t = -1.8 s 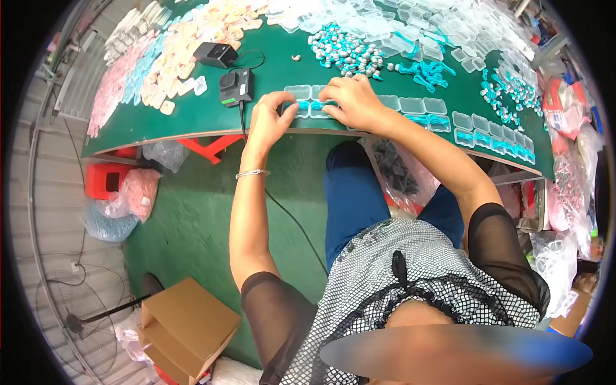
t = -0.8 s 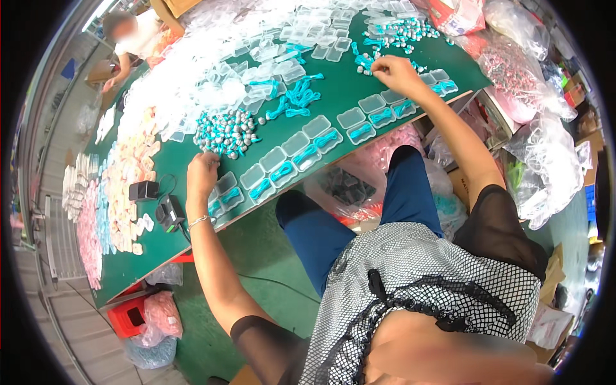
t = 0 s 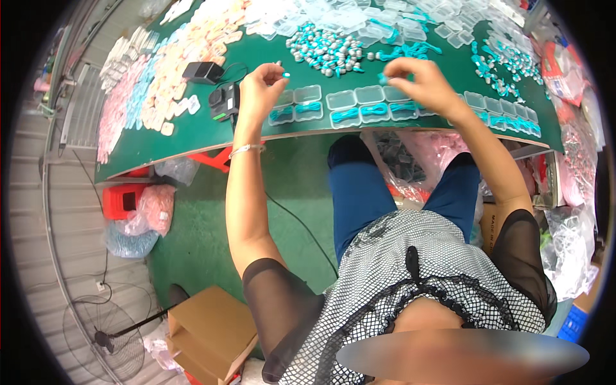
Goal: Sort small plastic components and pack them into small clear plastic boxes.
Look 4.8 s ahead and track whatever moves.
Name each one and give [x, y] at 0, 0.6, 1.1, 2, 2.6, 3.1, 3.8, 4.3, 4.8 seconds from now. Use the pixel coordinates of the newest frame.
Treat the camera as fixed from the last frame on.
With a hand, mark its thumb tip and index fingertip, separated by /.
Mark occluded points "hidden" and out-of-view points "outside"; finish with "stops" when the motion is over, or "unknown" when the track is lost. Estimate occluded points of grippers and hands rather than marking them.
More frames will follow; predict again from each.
teal and grey earplug: [383, 78] [284, 113] hidden hidden hidden hidden hidden hidden hidden
teal and grey earplug: hidden hidden hidden hidden [318, 69] [307, 101] [302, 108] [303, 95] [302, 114]
teal and grey earplug: hidden hidden hidden hidden [473, 69] [381, 87] [314, 105] [313, 109] [312, 113]
left hand: [286, 80]/[283, 71] [278, 119]/[278, 112] [276, 118]/[275, 113] [320, 75]/[326, 69] [317, 73]/[314, 67] [305, 103]/[304, 97] [308, 112]/[302, 102] [309, 98]/[304, 88] [311, 123]/[305, 99]
right hand: [392, 80]/[390, 73] [293, 113]/[291, 112] [292, 112]/[293, 110] [470, 73]/[467, 68] [477, 74]/[476, 69] [391, 85]/[384, 79] [325, 104]/[314, 102] [312, 98]/[307, 90] [321, 111]/[313, 105]

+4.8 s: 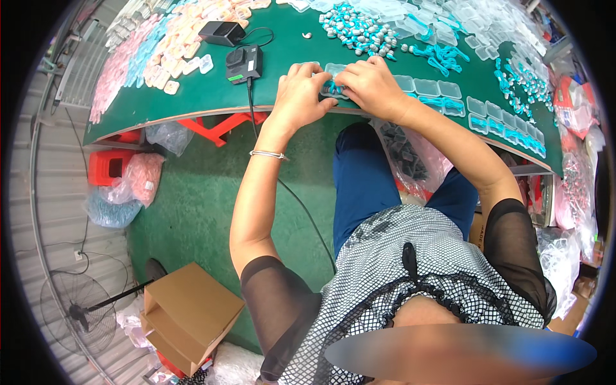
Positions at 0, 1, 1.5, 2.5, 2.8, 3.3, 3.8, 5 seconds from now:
teal and grey earplug: hidden hidden hidden [497, 81] [481, 80] [415, 91] [377, 99] hidden
left hand: [331, 102]/[329, 76] [335, 56]/[335, 47] [329, 46]/[327, 44] [337, 51]/[337, 47] [343, 51]/[341, 48] [347, 57]/[345, 47] [368, 107]/[369, 102] [348, 48]/[343, 41]
right hand: [345, 90]/[339, 82] [369, 86]/[366, 82] [470, 86]/[467, 83] [497, 85]/[497, 80] [484, 79]/[479, 75] [418, 93]/[416, 88] [382, 105]/[383, 100] [476, 92]/[476, 89]

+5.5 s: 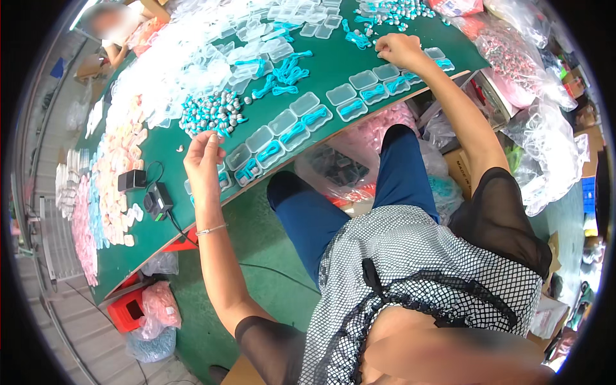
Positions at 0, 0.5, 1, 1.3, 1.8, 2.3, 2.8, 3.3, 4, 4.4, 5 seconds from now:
teal and grey earplug: [218, 137] [241, 147] hidden hidden hidden [263, 159] stops
teal and grey earplug: [375, 45] [348, 62] [276, 147] [275, 149] stops
teal and grey earplug: hidden hidden hidden hidden hidden [240, 110] [237, 142] [280, 145] hidden hidden hidden
teal and grey earplug: hidden hidden hidden hidden hidden [374, 45] [364, 48] [298, 132] [297, 131] stops
left hand: [213, 136]/[215, 133] [238, 154]/[236, 149] [267, 162]/[265, 158] [261, 159]/[260, 156] [237, 118]/[240, 115] [234, 121]/[237, 120] [239, 143]/[237, 139] [278, 151]/[275, 146] [290, 144]/[288, 142] [290, 144]/[288, 142] [291, 144]/[292, 132]
right hand: [381, 52]/[378, 50] [352, 66]/[347, 61] [284, 150]/[281, 147] [283, 149]/[278, 146] [327, 113]/[323, 110] [377, 45]/[372, 40] [369, 50]/[367, 44] [304, 136]/[305, 126] [308, 134]/[305, 130] [310, 134]/[310, 134] [307, 133]/[301, 122]

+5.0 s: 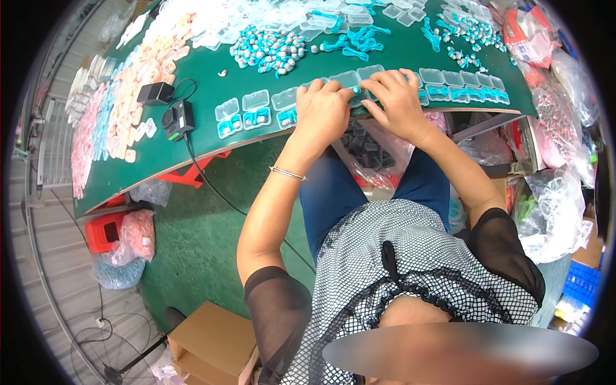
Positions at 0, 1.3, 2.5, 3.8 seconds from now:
teal and grey earplug: hidden hidden [327, 64] [347, 76]
teal and grey earplug: hidden hidden [453, 51] [418, 66]
left hand: [345, 106]/[350, 96] [347, 106]/[348, 94] [324, 62]/[319, 61] [342, 79]/[342, 71]
right hand: [366, 101]/[365, 89] [365, 99]/[362, 90] [453, 58]/[451, 54] [424, 70]/[425, 66]

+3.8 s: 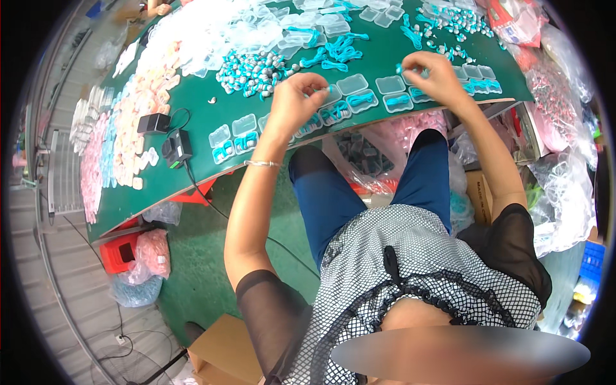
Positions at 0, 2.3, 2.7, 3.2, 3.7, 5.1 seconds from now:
teal and grey earplug: [329, 90] [355, 104] stops
teal and grey earplug: [399, 69] [368, 99] stops
teal and grey earplug: hidden [297, 62] [293, 56] [330, 68] [362, 91] hidden
teal and grey earplug: hidden hidden hidden [436, 49] [430, 41] [399, 98]
left hand: [325, 93]/[324, 85] [296, 68]/[296, 59] [286, 60]/[288, 55] [331, 72]/[329, 64] [362, 93]/[361, 89] [387, 108]/[386, 103]
right hand: [407, 72]/[407, 67] [390, 98]/[387, 93] [422, 72]/[420, 69] [440, 50]/[437, 47] [433, 46]/[430, 43] [411, 107]/[409, 103]

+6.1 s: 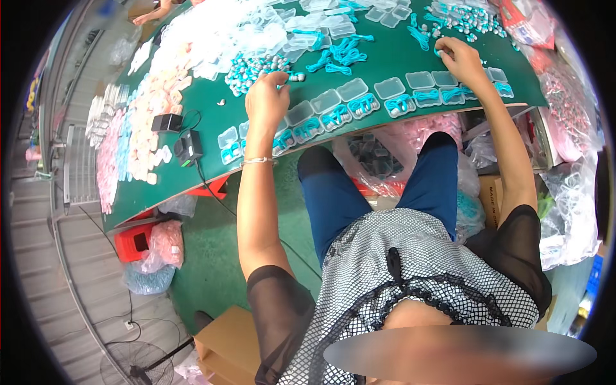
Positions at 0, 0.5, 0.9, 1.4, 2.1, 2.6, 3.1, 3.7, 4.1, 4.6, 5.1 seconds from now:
teal and grey earplug: [286, 82] [348, 85] [407, 95] [413, 97] [420, 100] [420, 100] [420, 100] [420, 100] hidden hidden hidden
teal and grey earplug: [438, 52] [440, 67] [441, 94] [432, 96] [432, 98] [432, 98] [432, 98] [432, 98] hidden hidden hidden
teal and grey earplug: hidden hidden hidden hidden hidden [294, 75] [305, 71] [292, 71] [436, 93] [448, 96] hidden
teal and grey earplug: hidden hidden hidden hidden [451, 60] [442, 56] [440, 60] [460, 86] [452, 93] stops
left hand: [289, 86]/[286, 77] [295, 74]/[292, 75] [403, 95]/[403, 89] [417, 103]/[419, 101] [370, 87]/[368, 81] [291, 78]/[290, 71] [302, 75]/[303, 69] [293, 74]/[293, 65] [432, 96]/[438, 82] [446, 99]/[450, 92] [445, 99]/[449, 94]
right hand: [442, 53]/[438, 47] [446, 71]/[443, 64] [446, 99]/[446, 94] [436, 102]/[437, 98] [450, 60]/[452, 57] [443, 56]/[443, 52] [445, 61]/[444, 55] [470, 92]/[469, 85] [459, 100]/[460, 96] stops

